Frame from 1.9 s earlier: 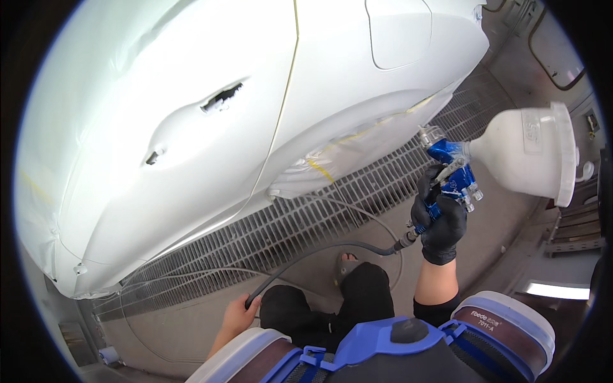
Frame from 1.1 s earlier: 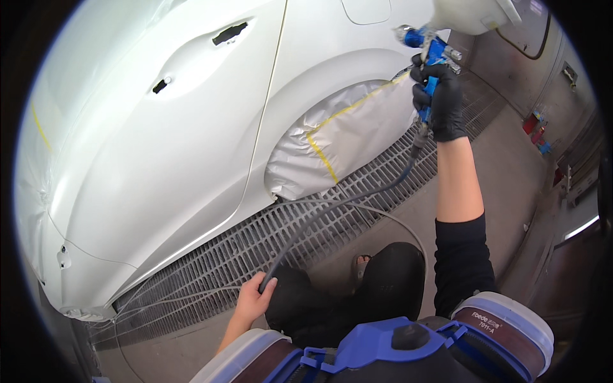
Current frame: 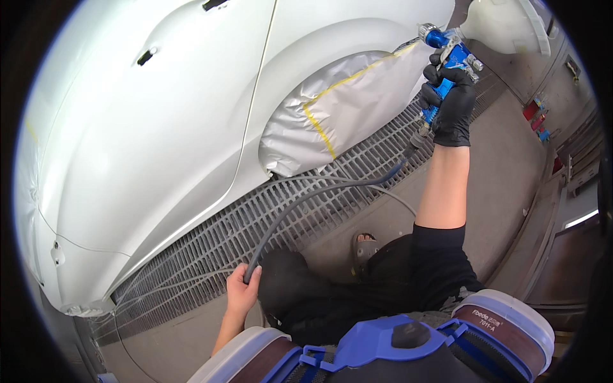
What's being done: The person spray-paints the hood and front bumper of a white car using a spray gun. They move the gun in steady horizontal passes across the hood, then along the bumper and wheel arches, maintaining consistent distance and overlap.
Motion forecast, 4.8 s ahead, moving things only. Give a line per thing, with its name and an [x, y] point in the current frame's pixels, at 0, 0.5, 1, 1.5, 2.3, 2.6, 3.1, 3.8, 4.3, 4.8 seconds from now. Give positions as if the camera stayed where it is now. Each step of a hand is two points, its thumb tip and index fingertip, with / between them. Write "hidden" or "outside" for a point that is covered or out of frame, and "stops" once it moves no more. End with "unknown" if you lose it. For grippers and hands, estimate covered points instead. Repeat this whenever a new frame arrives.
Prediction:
blue spray gun with white cup: [457, 55] [403, 53] [429, 54] [356, 72] [405, 87] [324, 122] [397, 98] [332, 133] [287, 166] [321, 148]
gray air hose: [302, 199] [309, 211] [315, 206] [289, 225] [291, 218] [289, 235] [302, 229] [302, 242] [288, 251] [294, 239]
left hand: [258, 269]/[253, 279] [261, 265]/[256, 275] [269, 274]/[263, 283] [258, 271]/[253, 282] [268, 269]/[264, 278] [266, 276]/[260, 283] [278, 276]/[270, 282] [275, 279]/[268, 284] [265, 281]/[258, 285] [275, 279]/[268, 283]
right hand: [441, 68]/[430, 57] [393, 80]/[378, 73] [418, 71]/[407, 64] [349, 105]/[334, 102] [391, 106]/[383, 97] [322, 156]/[311, 153] [382, 119]/[372, 112] [330, 162]/[321, 160] [299, 200]/[291, 195] [319, 184]/[315, 181]

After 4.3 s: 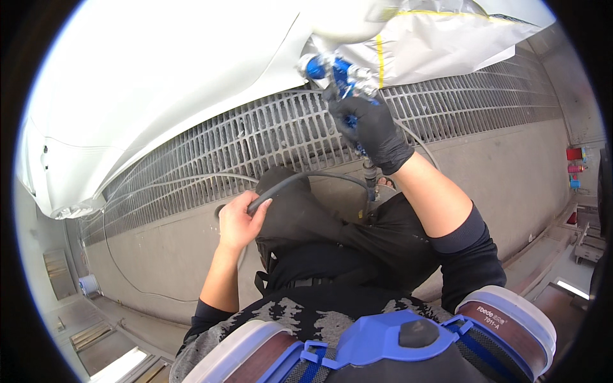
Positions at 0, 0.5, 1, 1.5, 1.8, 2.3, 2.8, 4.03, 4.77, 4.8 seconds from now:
blue spray gun with white cup: [340, 71] [385, 67] [361, 85] [290, 109] [343, 92] [362, 107] [436, 83] [375, 90] [356, 80] [356, 84]
gray air hose: [306, 174] [318, 162] [320, 171] [291, 183] [318, 168] [324, 168] [357, 134] [346, 155] stops
left hand: [268, 201]/[258, 204] [279, 202]/[270, 205] [283, 206]/[275, 207] [266, 215]/[258, 219] [282, 211]/[274, 213] [272, 206]/[263, 208] [273, 196]/[265, 200] [276, 211]/[270, 213] [287, 214]/[281, 214] [289, 215]/[283, 214]
right hand: [340, 116]/[334, 107] [367, 106]/[364, 102] [357, 118]/[350, 113] [302, 137]/[296, 132] [346, 118]/[344, 116] [361, 137]/[360, 132] [424, 101]/[416, 104] [374, 113]/[372, 104] [360, 100]/[357, 93] [360, 101]/[357, 97]

